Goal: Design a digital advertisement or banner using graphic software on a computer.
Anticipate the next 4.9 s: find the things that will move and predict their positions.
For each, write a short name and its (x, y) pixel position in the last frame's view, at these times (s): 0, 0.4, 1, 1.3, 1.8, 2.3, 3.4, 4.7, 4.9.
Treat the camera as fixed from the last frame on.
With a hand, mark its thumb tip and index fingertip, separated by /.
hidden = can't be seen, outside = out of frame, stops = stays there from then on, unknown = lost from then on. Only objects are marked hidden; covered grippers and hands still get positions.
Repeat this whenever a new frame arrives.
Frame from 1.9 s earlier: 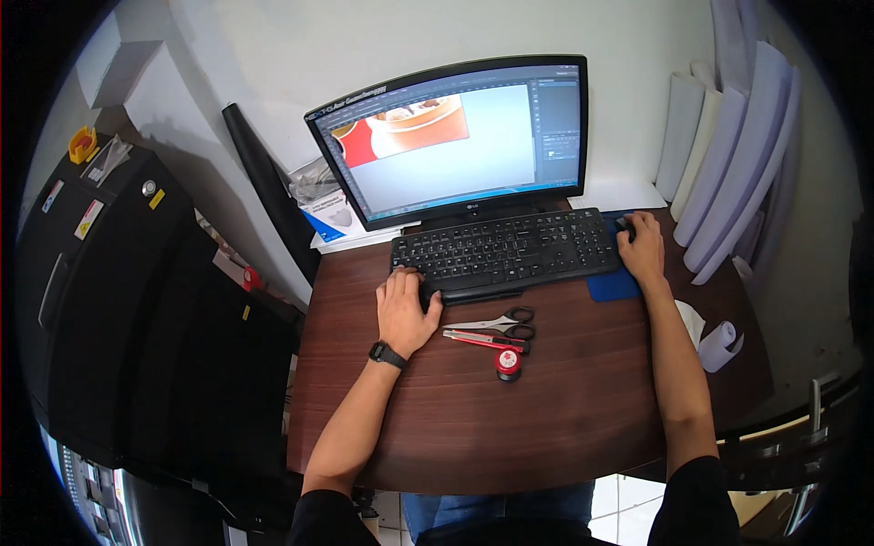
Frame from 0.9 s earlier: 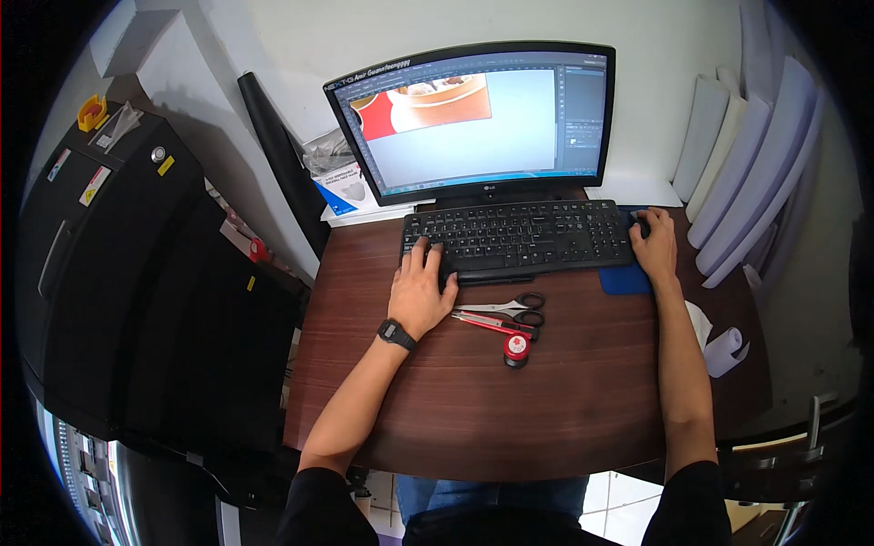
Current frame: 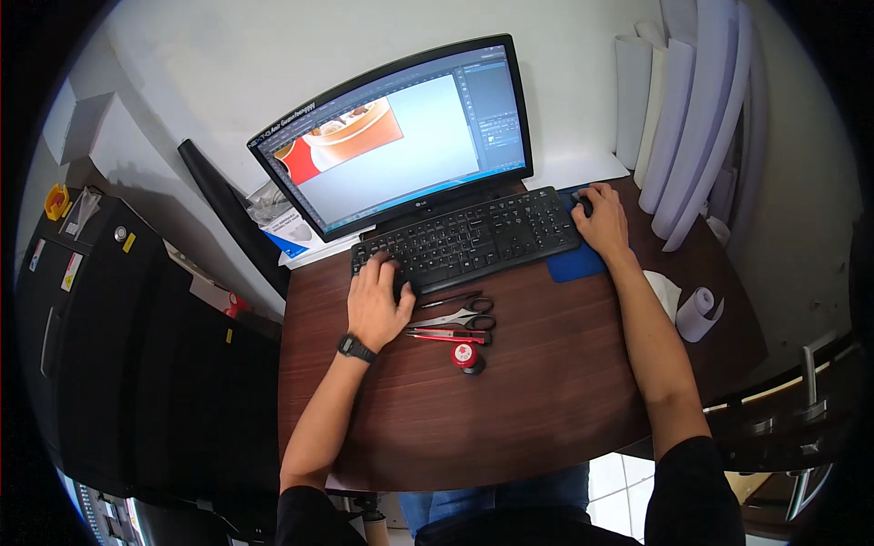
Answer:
left hand: (402, 287)/(393, 264) (389, 300)/(377, 280) (401, 299)/(386, 276) (402, 299)/(387, 276) (401, 299)/(387, 277) (398, 299)/(383, 278) (399, 299)/(384, 287) stops

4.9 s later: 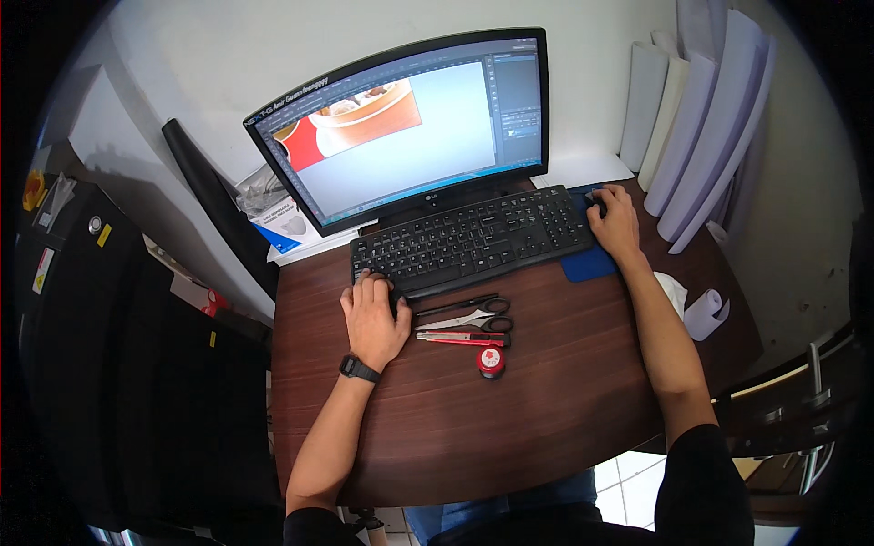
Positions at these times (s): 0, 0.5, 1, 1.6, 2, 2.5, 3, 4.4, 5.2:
left hand: (396, 302)/(388, 286) (448, 282)/(440, 260) (522, 244)/(501, 221) (416, 313)/(401, 292) (409, 305)/(386, 276) (416, 307)/(391, 275) (418, 305)/(397, 275) stops
right hand: (595, 206)/(596, 194) (592, 207)/(593, 194) (590, 208)/(592, 192) (594, 208)/(596, 195) (580, 207)/(577, 197) (580, 210)/(578, 198) (601, 203)/(602, 189) stops

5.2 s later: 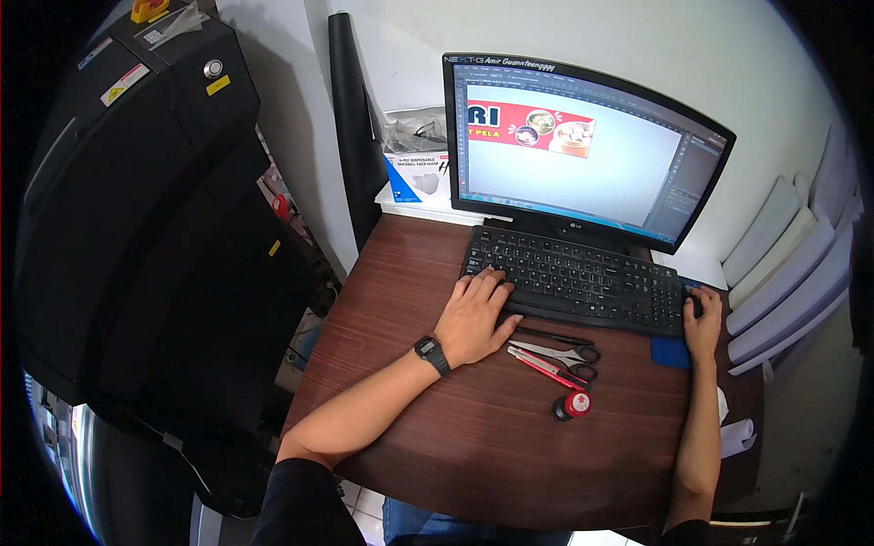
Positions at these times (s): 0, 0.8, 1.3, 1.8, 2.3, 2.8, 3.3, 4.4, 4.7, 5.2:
left hand: (517, 317)/(510, 283) (516, 318)/(510, 284) (511, 318)/(507, 283) (511, 318)/(506, 283) (511, 318)/(506, 283) (512, 317)/(507, 283) (510, 317)/(507, 283) (507, 317)/(504, 283) (506, 317)/(505, 284) (571, 321)/(569, 289)

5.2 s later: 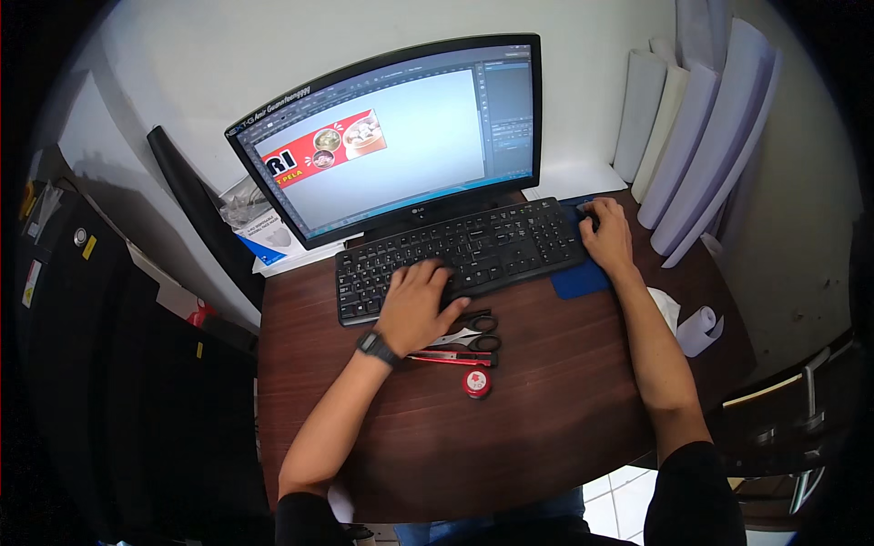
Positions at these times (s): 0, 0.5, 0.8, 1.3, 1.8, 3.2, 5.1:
left hand: (459, 300)/(445, 270) (500, 273)/(484, 244) (497, 279)/(486, 242) (497, 281)/(486, 242) (499, 279)/(486, 240) (434, 309)/(413, 273) unknown

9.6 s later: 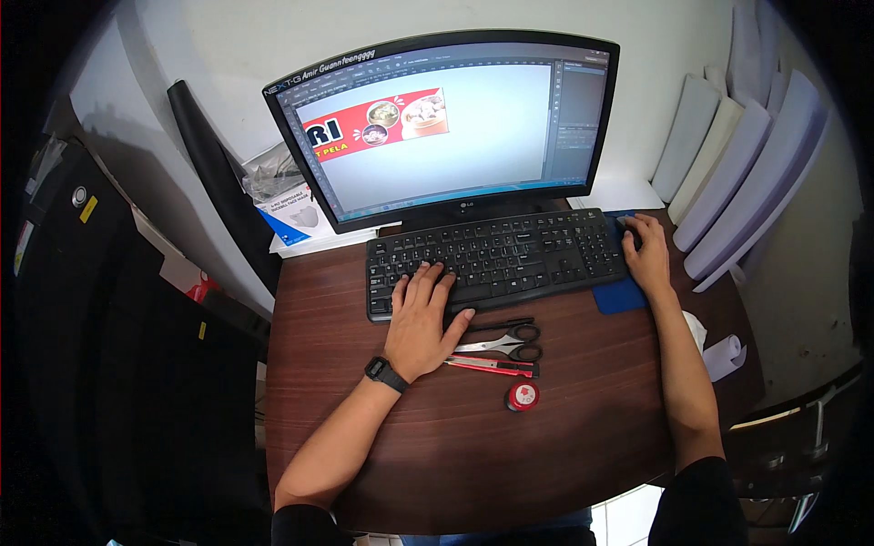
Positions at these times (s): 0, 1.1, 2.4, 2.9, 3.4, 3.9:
left hand: (466, 313)/(450, 274) (432, 296)/(406, 272) (463, 314)/(447, 294) stops
right hand: (628, 234)/(628, 220) (613, 240)/(615, 237) (627, 235)/(629, 220) stops

